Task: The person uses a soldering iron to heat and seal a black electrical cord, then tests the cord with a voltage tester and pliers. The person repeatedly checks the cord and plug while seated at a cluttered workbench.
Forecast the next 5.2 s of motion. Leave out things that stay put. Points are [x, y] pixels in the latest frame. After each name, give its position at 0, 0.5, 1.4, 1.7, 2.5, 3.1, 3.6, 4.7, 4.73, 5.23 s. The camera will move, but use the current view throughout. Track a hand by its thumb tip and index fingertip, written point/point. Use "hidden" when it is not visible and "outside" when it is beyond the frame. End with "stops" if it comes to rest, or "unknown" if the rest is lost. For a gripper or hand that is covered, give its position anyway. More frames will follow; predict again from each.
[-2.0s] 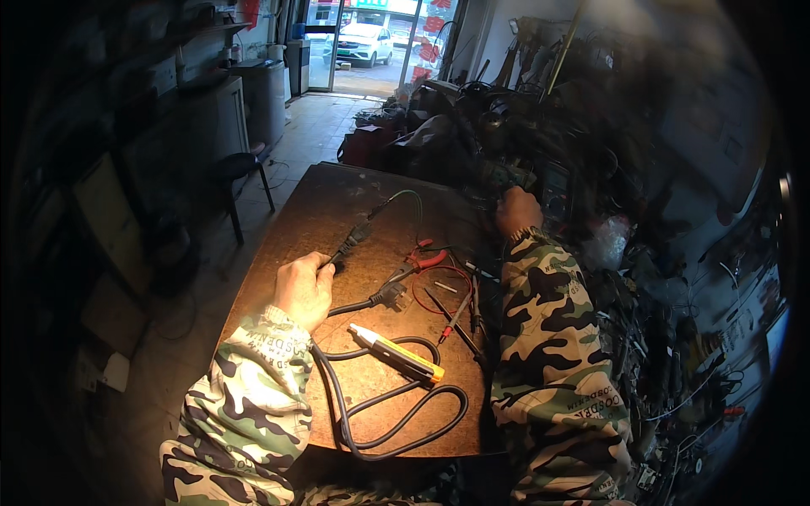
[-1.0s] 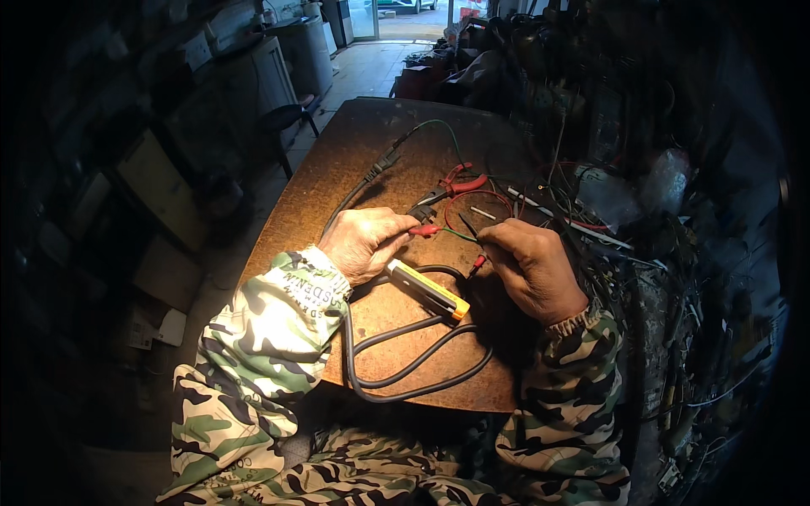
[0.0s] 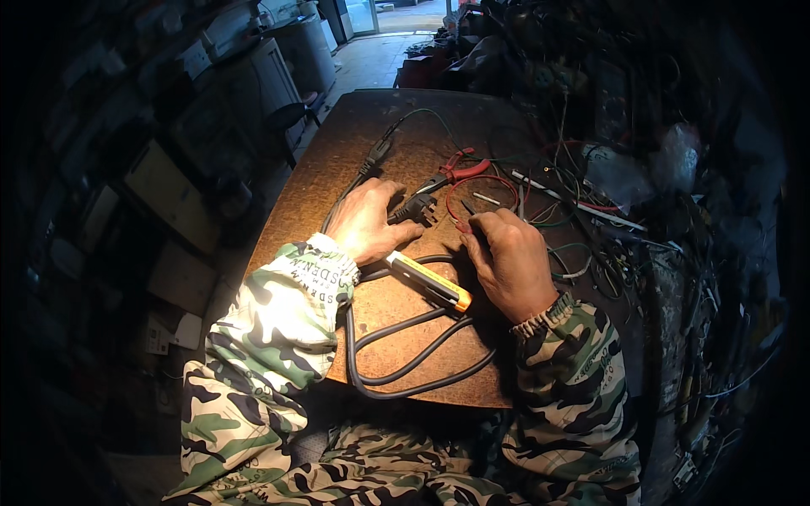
test lead with red alligator clip: [463, 228] [469, 224] [451, 238] [452, 240] [447, 246] [447, 243] [453, 232] hidden hidden hidden
green test lead with black tip: [423, 110] [423, 110] [423, 110] [423, 110] [423, 110] [423, 110] [423, 110] [493, 150] [495, 153] [492, 170]
left hand: [412, 224]/[397, 195] [409, 207]/[405, 219] [418, 231]/[415, 231] [420, 234]/[417, 231] [418, 237]/[418, 236] [417, 236]/[417, 228] [364, 180]/[348, 162] [400, 188]/[404, 179] [402, 189]/[407, 181] [399, 198]/[405, 193]
right hand: [470, 236]/[480, 231] [477, 234]/[478, 219] [458, 249]/[456, 231] [456, 250]/[458, 235] [455, 261]/[459, 248] [455, 256]/[462, 241] [463, 247]/[468, 239] [456, 161]/[459, 161] [458, 163]/[461, 163] [461, 176]/[466, 177]

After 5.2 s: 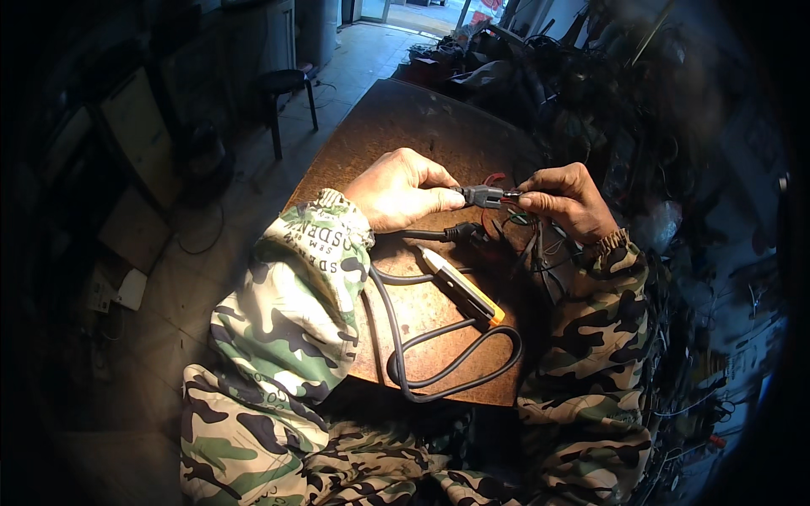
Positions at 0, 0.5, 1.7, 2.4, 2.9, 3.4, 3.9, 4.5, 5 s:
black power cord: [424, 336] [419, 317] [417, 318] [418, 319] [413, 317] [420, 314] [412, 317] stops
yellow, black and white voltage tester pen: [461, 285] [461, 285] [461, 285] [461, 285] [461, 285] [461, 285] [461, 285] [506, 237] [503, 236]
green test lead with black tip: [519, 195] [597, 162] hidden hidden hidden hidden hidden hidden hidden
left hand: [460, 201]/[456, 197] [424, 168]/[406, 173] [414, 167]/[402, 162] [419, 171]/[409, 167] [414, 172]/[407, 169] [411, 146]/[401, 145] [412, 148]/[403, 149] [418, 165]/[423, 158] [423, 167]/[434, 168]
right hand: [521, 198]/[519, 199] [604, 163]/[596, 165] [572, 142]/[576, 150] [570, 140]/[575, 144] [578, 147]/[587, 152] [595, 202]/[594, 203] [521, 281]/[533, 279] [506, 270]/[517, 265] [512, 272]/[521, 250]

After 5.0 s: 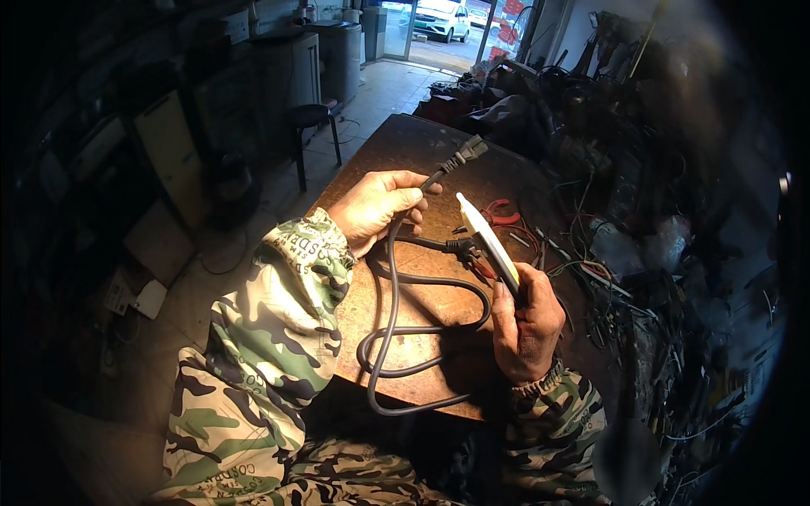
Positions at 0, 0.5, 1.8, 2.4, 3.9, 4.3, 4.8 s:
left hand: [423, 190]/[434, 192] [444, 215]/[450, 209] [442, 216]/[447, 207] [441, 217]/[445, 211] stops
right hand: [505, 286]/[514, 265] [493, 286]/[507, 260] [523, 274]/[499, 279] [506, 277]/[491, 284] [520, 272]/[499, 278] [521, 271]/[504, 279] [524, 270]/[509, 279]

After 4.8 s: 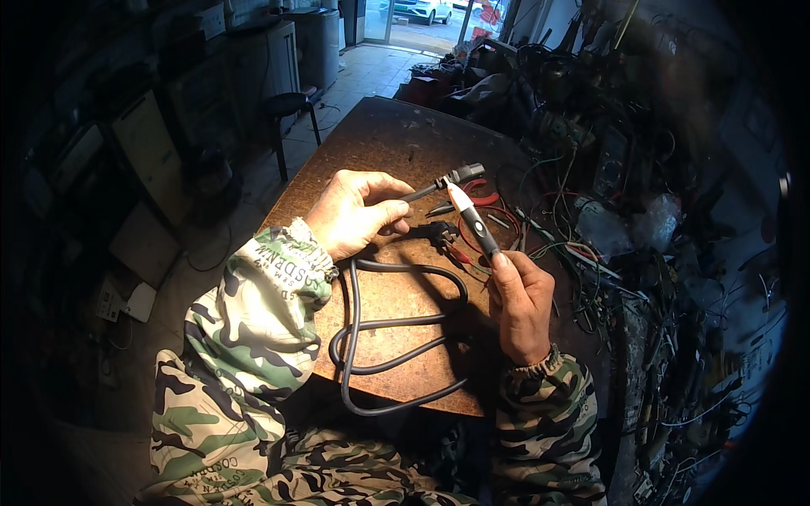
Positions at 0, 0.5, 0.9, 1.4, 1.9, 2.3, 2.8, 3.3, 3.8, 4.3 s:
yellow, black and white voltage tester pen: [477, 229] [481, 225] [488, 225] [492, 223] [494, 222] [498, 221] [500, 220] [503, 219] stops
right hand: [499, 256]/[484, 266] [504, 253]/[489, 265] [509, 252]/[493, 264] [514, 250]/[497, 264] [517, 248]/[501, 264] [519, 247]/[503, 265] [521, 247]/[505, 263] [523, 245]/[505, 260] stops

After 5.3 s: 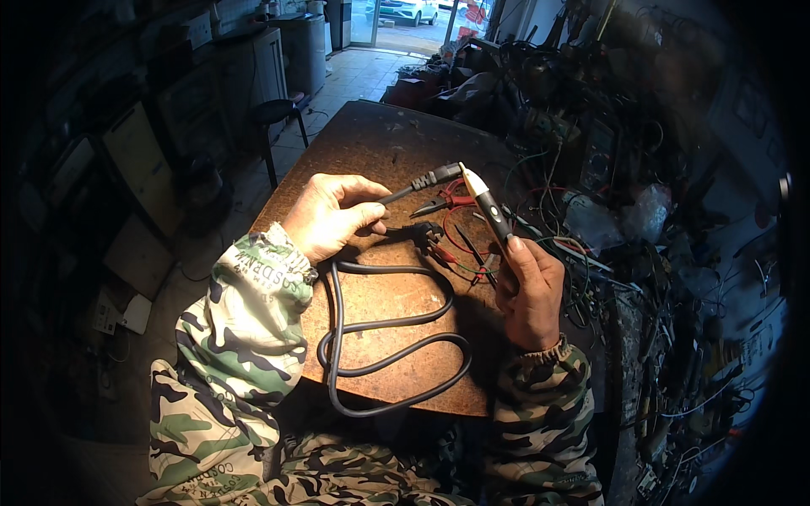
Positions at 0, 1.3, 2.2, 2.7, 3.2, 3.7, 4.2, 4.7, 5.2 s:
yellow, black and white voltage tester pen: [494, 215] [530, 216] [484, 220] [482, 222] [487, 223] [494, 219] [508, 219] [489, 224] [490, 221]
left hand: [382, 209]/[389, 198] [366, 212]/[376, 198] [375, 213]/[382, 198] stops
right hand: [517, 239]/[498, 255] [528, 259]/[510, 261] [501, 256]/[490, 255] [496, 255]/[488, 256] [492, 258]/[498, 247] [521, 244]/[504, 258] [534, 243]/[521, 261] [519, 248]/[504, 265] [520, 246]/[505, 263]

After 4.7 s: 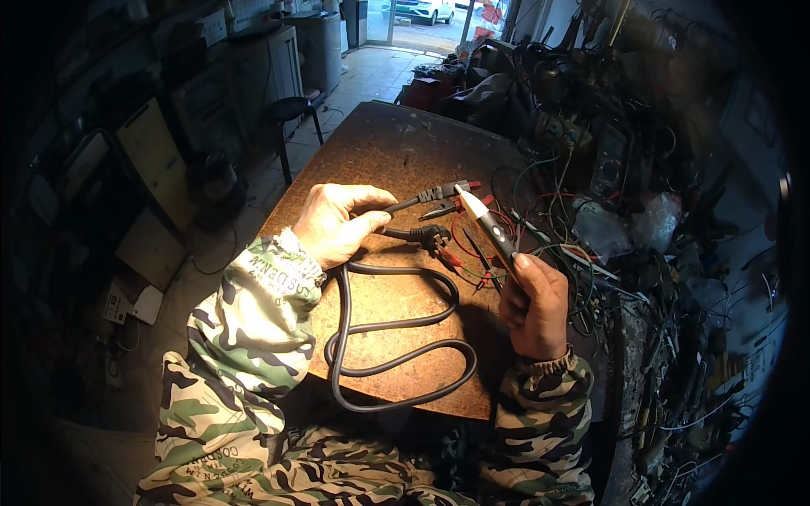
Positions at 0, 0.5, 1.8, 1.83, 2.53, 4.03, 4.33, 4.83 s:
black power cord: [377, 326] [375, 327] [379, 327] [378, 327] [386, 321] [382, 323] [389, 272] [377, 319]
yellow, black and white voltage tester pen: [494, 233] [495, 230] [493, 232] [501, 227] [542, 239] [528, 235] [546, 252] [546, 252]
left hand: [384, 218]/[392, 206] [382, 218]/[390, 205] [383, 216]/[390, 204] [382, 215]/[389, 203] [340, 166]/[338, 167] [357, 159]/[362, 170] [348, 164]/[352, 176] [348, 160]/[352, 173]
right hand: [523, 256]/[508, 273] [524, 254]/[509, 271] [521, 255]/[503, 267] [528, 250]/[512, 266] [544, 254]/[551, 247] [499, 240]/[509, 251] [365, 359]/[390, 353] [364, 482]/[372, 468]

